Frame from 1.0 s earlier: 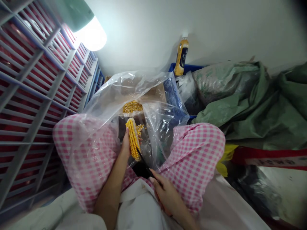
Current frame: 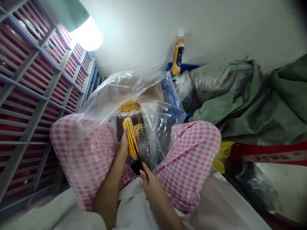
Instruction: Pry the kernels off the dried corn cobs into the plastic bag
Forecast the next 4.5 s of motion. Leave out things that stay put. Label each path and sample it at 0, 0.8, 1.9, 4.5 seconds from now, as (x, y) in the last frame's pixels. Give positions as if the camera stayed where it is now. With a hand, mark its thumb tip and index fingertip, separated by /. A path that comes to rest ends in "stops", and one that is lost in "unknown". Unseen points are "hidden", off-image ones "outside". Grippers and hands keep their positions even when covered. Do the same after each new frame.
dried yellow corn cob: (131, 138) (130, 138) (136, 144) (132, 138)
orange-handled metal prying tool: hidden (139, 158) (142, 148) (141, 152)
left hand: (124, 129)/(136, 132) (123, 129)/(135, 131) (131, 134)/(140, 136) (127, 130)/(131, 134)

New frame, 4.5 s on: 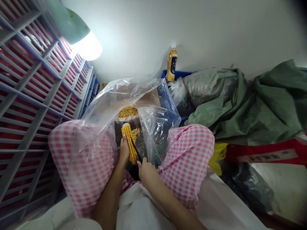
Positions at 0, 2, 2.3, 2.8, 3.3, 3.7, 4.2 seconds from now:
orange-handled metal prying tool: (139, 157) (138, 158) (141, 157) (138, 156) (144, 163) (141, 163) (145, 161)
right hand: (140, 162)/(142, 164) (139, 162)/(141, 163) (141, 159)/(139, 168) (139, 161)/(141, 163) (144, 167)/(142, 174) (141, 169)/(143, 170) (142, 161)/(140, 167)

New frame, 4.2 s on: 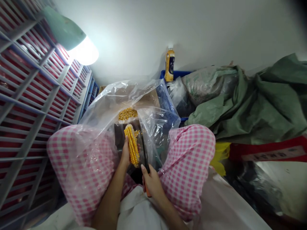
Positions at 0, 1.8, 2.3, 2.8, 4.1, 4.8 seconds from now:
orange-handled metal prying tool: (146, 164) (141, 142) (143, 142) (140, 140) (140, 138) (142, 139)
left hand: (126, 137)/(137, 141) (126, 138)/(134, 138) (124, 139)/(133, 136) (130, 137)/(136, 136) (131, 138)/(138, 137) unknown
right hand: (142, 164)/(141, 170) (134, 145)/(136, 146) (138, 142)/(137, 144) (135, 141)/(136, 143) (136, 140)/(138, 141) (139, 140)/(137, 141)

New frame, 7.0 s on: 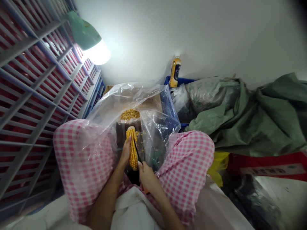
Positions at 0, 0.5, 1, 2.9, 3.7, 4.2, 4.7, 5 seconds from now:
orange-handled metal prying tool: (139, 160) (140, 160) (138, 156) (137, 147) (146, 145) (145, 134) (143, 128) (141, 127)
right hand: (140, 163)/(137, 169) (139, 160)/(136, 166) (138, 158)/(136, 164) (137, 148)/(135, 154) (145, 137)/(143, 145) (138, 136)/(144, 137) (140, 127)/(144, 129) (137, 127)/(142, 129)

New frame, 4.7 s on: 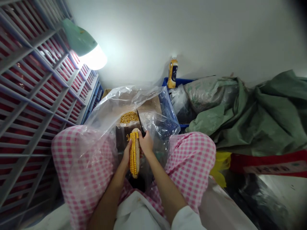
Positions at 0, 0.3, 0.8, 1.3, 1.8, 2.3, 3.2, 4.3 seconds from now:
orange-handled metal prying tool: (143, 131) (141, 130) (143, 131) (145, 158) (150, 152) (153, 165) (146, 193) (150, 202)
left hand: (132, 141)/(141, 143) (132, 140)/(141, 143) (132, 140)/(140, 143) (125, 139)/(137, 141) (128, 139)/(141, 143) (129, 140)/(139, 144) (126, 139)/(136, 140) (125, 140)/(137, 144)
right hand: (140, 130)/(144, 132) (136, 130)/(141, 132) (142, 130)/(138, 135) (145, 159)/(142, 162) (149, 153)/(146, 155) (154, 167)/(151, 170) (150, 202)/(146, 201) (153, 210)/(149, 210)

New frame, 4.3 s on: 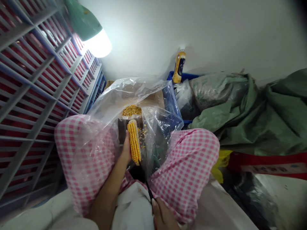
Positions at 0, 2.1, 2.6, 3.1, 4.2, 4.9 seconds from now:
orange-handled metal prying tool: (150, 192) hidden (145, 177) (141, 174) (140, 169) (141, 160)

